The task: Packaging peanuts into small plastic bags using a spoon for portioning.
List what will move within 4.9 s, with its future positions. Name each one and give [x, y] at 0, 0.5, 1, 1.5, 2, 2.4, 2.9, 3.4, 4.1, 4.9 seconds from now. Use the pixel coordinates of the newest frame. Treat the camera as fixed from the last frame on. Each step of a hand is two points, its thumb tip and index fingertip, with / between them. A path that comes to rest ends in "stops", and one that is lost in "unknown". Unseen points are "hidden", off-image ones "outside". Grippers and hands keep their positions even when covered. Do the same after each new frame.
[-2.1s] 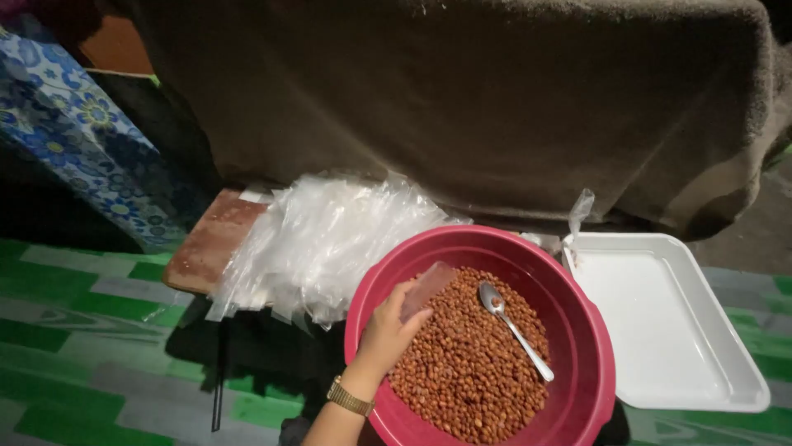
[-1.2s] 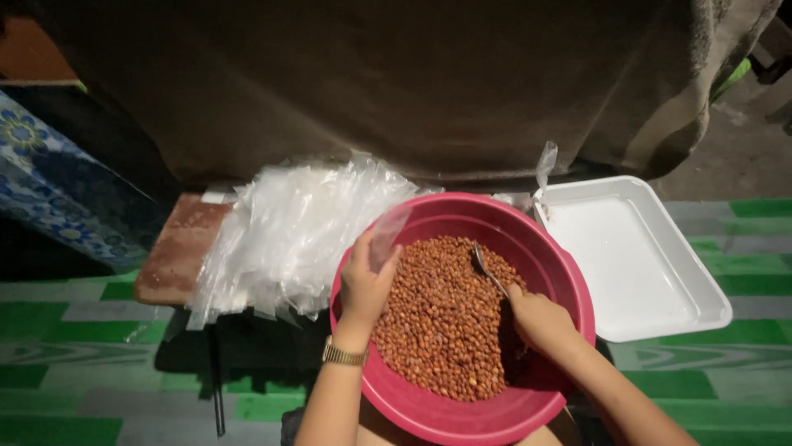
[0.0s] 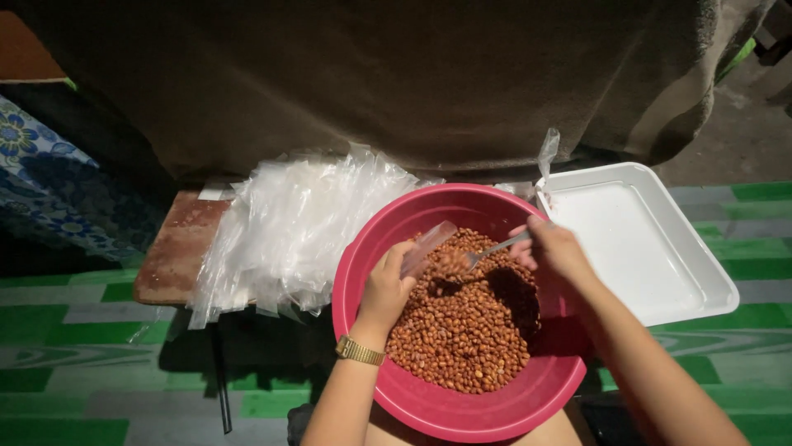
metal spoon: [493, 249] [533, 216] [525, 225] [510, 244] [514, 244] [522, 241] [531, 242] [538, 265] [503, 344] [476, 371]
small clear plastic bag: [424, 248] [431, 261] [429, 265] [434, 276] [442, 276] [449, 273] [442, 270] [427, 257] [440, 267] [446, 267]
left hand: [422, 271]/[415, 250] [425, 274]/[424, 258] [423, 275]/[422, 258] [455, 290]/[451, 274] [481, 286]/[467, 272] [489, 281]/[473, 263] [477, 271]/[461, 265] [465, 253]/[452, 252] [476, 268]/[467, 262] [464, 281]/[456, 249]
right hand: [529, 219]/[511, 235] [602, 169]/[575, 196] [579, 176]/[556, 204] [541, 201]/[526, 224] [542, 200]/[529, 226] [549, 193]/[535, 224] [573, 202]/[554, 232] [574, 232]/[558, 257] [554, 347]/[548, 335] [470, 266]/[464, 257]

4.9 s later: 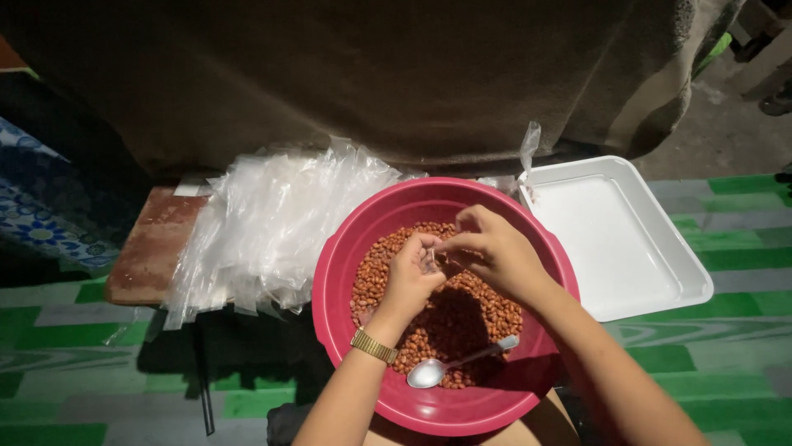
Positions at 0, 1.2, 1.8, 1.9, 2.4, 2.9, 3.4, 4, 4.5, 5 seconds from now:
small clear plastic bag: [428, 261] [436, 254] [493, 248] [497, 243] [456, 286] [456, 309] [438, 278] [451, 269] [437, 263] [462, 303]
left hand: [447, 275]/[439, 243] [476, 276]/[459, 254] [476, 301]/[481, 304] [473, 292]/[470, 315] [452, 293]/[451, 304] [465, 308]/[468, 309] [441, 277]/[445, 268] [445, 280]/[448, 275] [444, 283]/[449, 272] [445, 294]/[445, 286]
right hand: [452, 260]/[446, 250] [465, 239]/[453, 222] [552, 187]/[553, 183] [557, 212]/[607, 195] [469, 282]/[471, 305] [464, 288]/[459, 294] [440, 294]/[443, 282] [451, 280]/[454, 276] [453, 278]/[450, 275] [486, 262]/[487, 259]

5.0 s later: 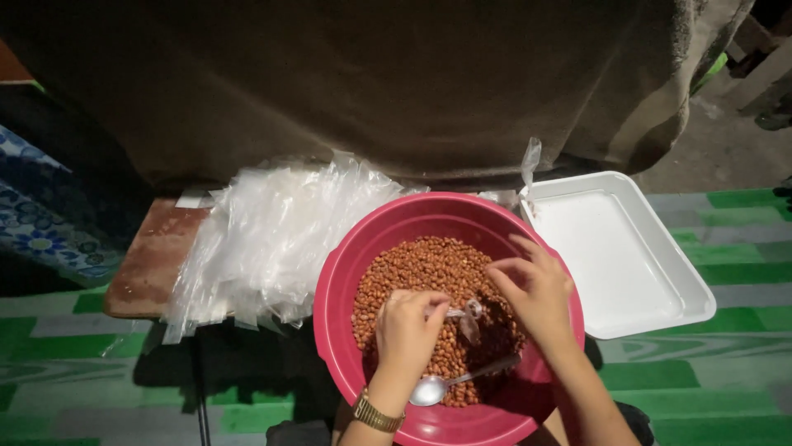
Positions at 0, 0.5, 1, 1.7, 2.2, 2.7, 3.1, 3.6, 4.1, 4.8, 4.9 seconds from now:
small clear plastic bag: [464, 316] [455, 326] [458, 301] [494, 288] [467, 302] [443, 266] [448, 260] [459, 286] [438, 277] [462, 280] [474, 268]
left hand: [447, 307]/[447, 299] [454, 317]/[454, 309] [476, 324]/[465, 315] [437, 275]/[438, 275] [465, 310]/[468, 301] [432, 272]/[436, 267] [445, 278]/[448, 271] [447, 299]/[450, 299] [447, 294]/[451, 289] [455, 297]/[450, 294] [468, 292]/[459, 280]
right hand: [489, 275]/[490, 272] [466, 318]/[460, 310] [475, 286]/[466, 284] [497, 287]/[480, 286] [471, 284]/[464, 283] [437, 303]/[436, 285] [447, 290]/[452, 281] [452, 295]/[452, 290] [453, 294]/[454, 291] [487, 276]/[490, 276] [507, 260]/[508, 259]

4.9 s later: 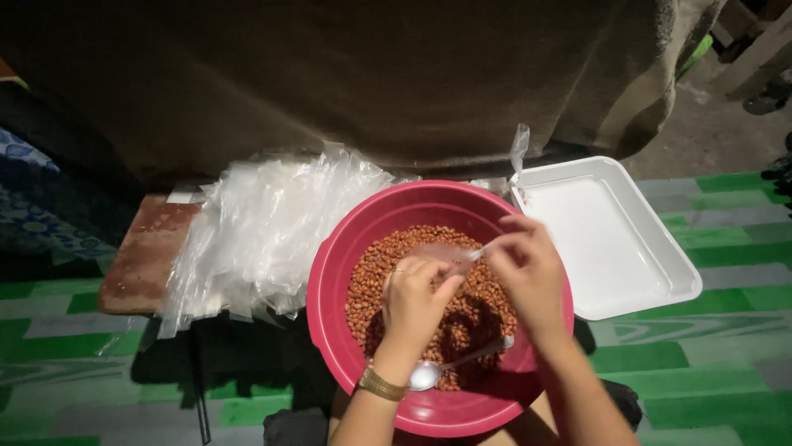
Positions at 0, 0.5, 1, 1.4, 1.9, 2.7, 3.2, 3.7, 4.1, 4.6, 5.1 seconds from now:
metal spoon: [459, 361] [459, 361] [454, 367] [450, 375] [473, 324] [486, 275] [491, 255] [506, 255] [542, 209] stops
small clear plastic bag: [463, 256] [530, 198] [533, 215] stops
small clear plastic bag: hidden hidden hidden [281, 184] [388, 209] [415, 267] [393, 248] [426, 249] [437, 247] [428, 279] [434, 290]
left hand: [459, 281]/[449, 270] [397, 277]/[392, 262] [332, 214]/[337, 207] [295, 193]/[294, 197] [372, 232]/[379, 218] [407, 251]/[418, 260] [381, 255]/[388, 250] [414, 258]/[417, 257] [436, 252]/[441, 250] [445, 260]/[444, 263] [449, 254]/[458, 253]
right hand: [496, 248]/[497, 247] [530, 181]/[536, 177] [482, 374]/[485, 348] [489, 387]/[474, 386] [474, 239]/[470, 272] [424, 296]/[410, 297] [506, 240]/[496, 221] [560, 228]/[538, 223] [625, 175]/[591, 174] [626, 165]/[590, 169] [612, 166]/[579, 171]

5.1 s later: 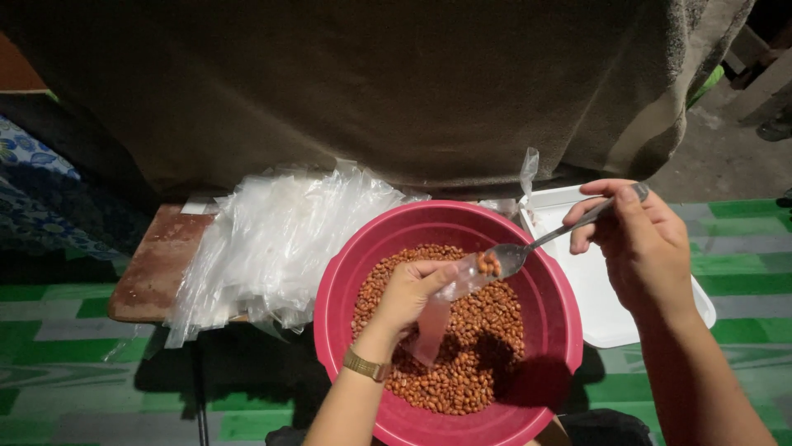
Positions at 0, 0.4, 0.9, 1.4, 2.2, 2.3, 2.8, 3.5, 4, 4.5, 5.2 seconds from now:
metal spoon: [554, 233] [535, 252] [499, 315] [550, 225] [531, 292] [531, 282] [519, 235] [510, 296] [498, 294] [476, 290] [476, 290]
small clear plastic bag: [441, 305] [456, 312] [429, 314] [436, 326] [442, 324] [439, 320] [432, 282] [421, 250] [457, 302] [466, 335] [439, 256]
left hand: [456, 270]/[465, 269] [449, 265]/[463, 259] [425, 262]/[435, 254] [437, 277]/[446, 270] [429, 275]/[439, 263] [427, 273]/[436, 262] [404, 270]/[434, 223] [400, 279]/[413, 290] [447, 318]/[439, 315] [460, 328]/[464, 320] [430, 265]/[432, 258]
right hand: [620, 190]/[587, 194] [599, 259]/[578, 246] [522, 277]/[505, 283] [622, 180]/[592, 188] [493, 299]/[475, 269] [461, 292]/[447, 267] [458, 257]/[450, 251] [525, 250]/[516, 247] [477, 312]/[461, 288] [449, 311]/[439, 324] [433, 287]/[435, 276]

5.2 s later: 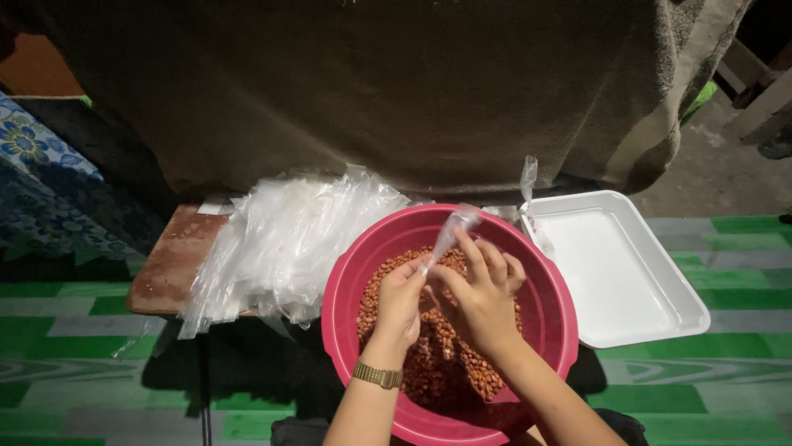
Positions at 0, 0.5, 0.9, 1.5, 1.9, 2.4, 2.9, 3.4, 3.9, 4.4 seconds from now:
small clear plastic bag: [439, 250] [445, 246] [460, 272] [436, 280] [436, 282] [514, 248] [546, 244] [539, 235] stops
small clear plastic bag: hidden hidden hidden hidden hidden hidden [348, 189] [373, 164] [445, 252] [423, 272]
left hand: [430, 261]/[433, 255] [441, 256]/[453, 264] [458, 285]/[457, 283] [450, 302]/[454, 296] [446, 305]/[446, 293] [457, 287]/[444, 254] [351, 197]/[344, 188] [370, 170]/[367, 165] [453, 304]/[454, 304] [416, 245]/[415, 239]
right hand: [433, 279]/[435, 268] [445, 270]/[450, 271] [457, 286]/[464, 280] [455, 295]/[453, 298] [454, 289]/[457, 294] [550, 236]/[553, 237] [544, 224]/[550, 221] [536, 218]/[538, 211] [451, 244]/[445, 239] [451, 259]/[453, 258]

